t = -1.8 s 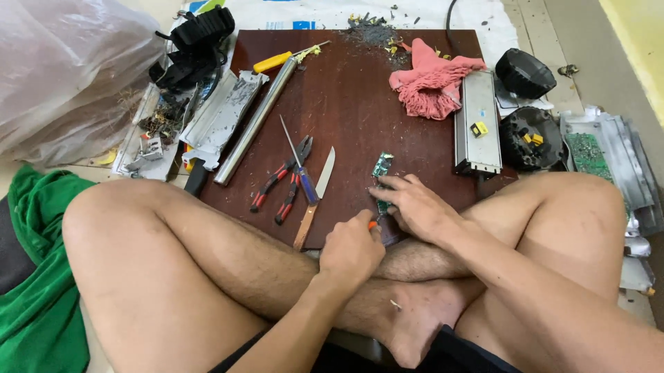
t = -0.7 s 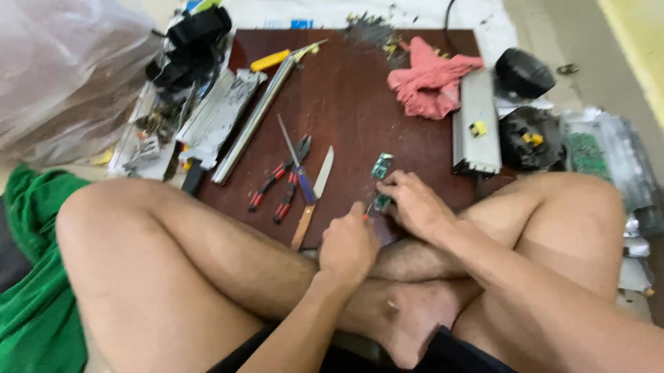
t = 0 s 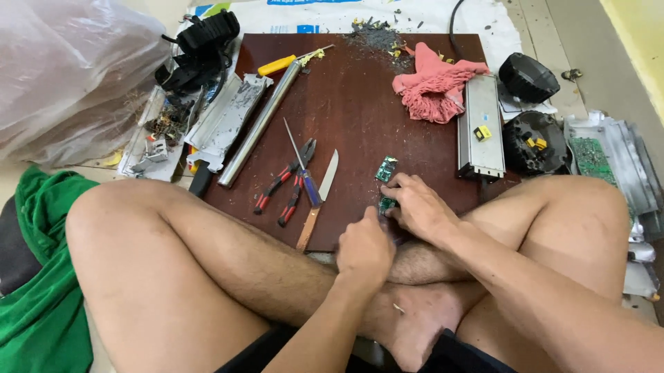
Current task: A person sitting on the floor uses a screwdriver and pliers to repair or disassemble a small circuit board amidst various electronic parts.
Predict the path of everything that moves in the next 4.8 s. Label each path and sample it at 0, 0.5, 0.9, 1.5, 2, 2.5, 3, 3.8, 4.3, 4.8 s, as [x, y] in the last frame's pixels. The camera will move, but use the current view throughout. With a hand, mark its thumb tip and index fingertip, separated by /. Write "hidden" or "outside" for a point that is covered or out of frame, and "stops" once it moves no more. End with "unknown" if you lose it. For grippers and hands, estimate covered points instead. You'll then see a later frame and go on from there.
small green circuit board: [387, 205] [389, 204] [385, 202] [393, 199] [397, 195] [394, 201] [389, 200] [394, 202] [398, 194] [394, 194]
orange and blue screwdriver: [371, 213] [362, 209] [355, 206] [358, 211] [373, 210] hidden hidden [363, 211] [376, 215] [366, 217]
wooden-handled knife: [319, 201] [319, 201] [319, 201] [319, 201] [319, 201] [319, 201] [319, 201] [319, 201] [319, 201] [314, 173]
long blue-handled screwdriver: [302, 166] [302, 166] [302, 166] [302, 166] [302, 166] [302, 166] [302, 166] [302, 166] [302, 166] [318, 157]
left hand: [377, 232]/[374, 222] [371, 217]/[371, 221] [355, 205]/[356, 206] [355, 216]/[353, 214] [369, 218]/[368, 211] [374, 215]/[373, 216] [375, 220]/[372, 220] [356, 221]/[352, 218] [364, 220]/[359, 219] [322, 193]/[317, 188]
right hand: [387, 215]/[385, 198] [390, 216]/[387, 201] [393, 213]/[396, 197] [403, 205]/[404, 194] [412, 204]/[407, 183] [400, 210]/[400, 197] [399, 213]/[400, 200] [391, 213]/[389, 195] [400, 196]/[399, 197] [400, 195]/[401, 202]

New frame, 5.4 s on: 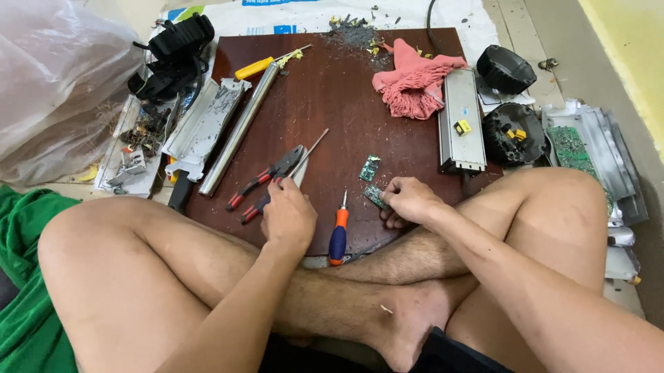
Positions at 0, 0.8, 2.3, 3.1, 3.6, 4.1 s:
wooden-handled knife: [297, 178] [342, 205] [353, 223] stops
left hand: [304, 198]/[288, 191] [346, 206]/[346, 213] [356, 221]/[338, 228] [355, 227]/[357, 242] [359, 226]/[338, 230] [354, 224]/[335, 231]

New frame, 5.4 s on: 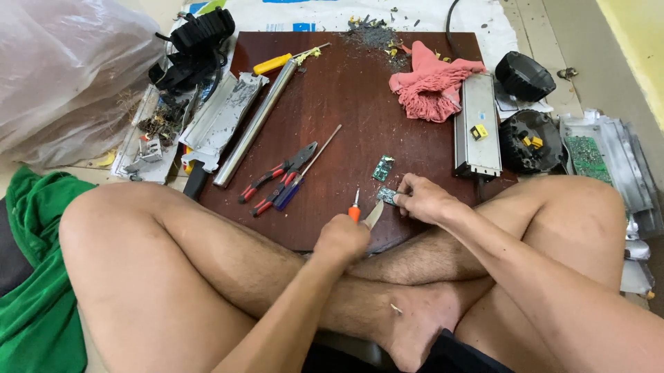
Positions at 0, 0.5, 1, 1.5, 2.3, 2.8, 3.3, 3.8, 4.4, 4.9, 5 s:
wooden-handled knife: [366, 225] [351, 215] [369, 226] [369, 225] [369, 224] [369, 223] [364, 221] [363, 218] [360, 218] [365, 221] [365, 219]
left hand: [365, 225]/[353, 235] [353, 216]/[359, 237] [380, 236]/[365, 246] [370, 229]/[370, 243] [368, 222]/[365, 235] [364, 219]/[364, 233] [365, 218]/[352, 228] [353, 217]/[350, 223] [359, 224]/[353, 235] [366, 221]/[348, 227] [367, 219]/[347, 225]

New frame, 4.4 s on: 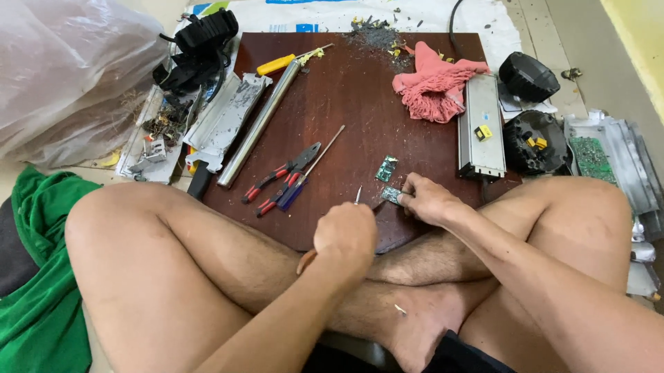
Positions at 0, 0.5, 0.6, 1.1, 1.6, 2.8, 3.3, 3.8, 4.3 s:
left hand: [361, 223]/[355, 234] [368, 219]/[349, 226] [369, 217]/[349, 224] [370, 217]/[351, 222] [353, 224]/[352, 228] [366, 213]/[359, 233] [367, 209]/[353, 218] [358, 218]/[356, 223] [370, 211]/[362, 232]

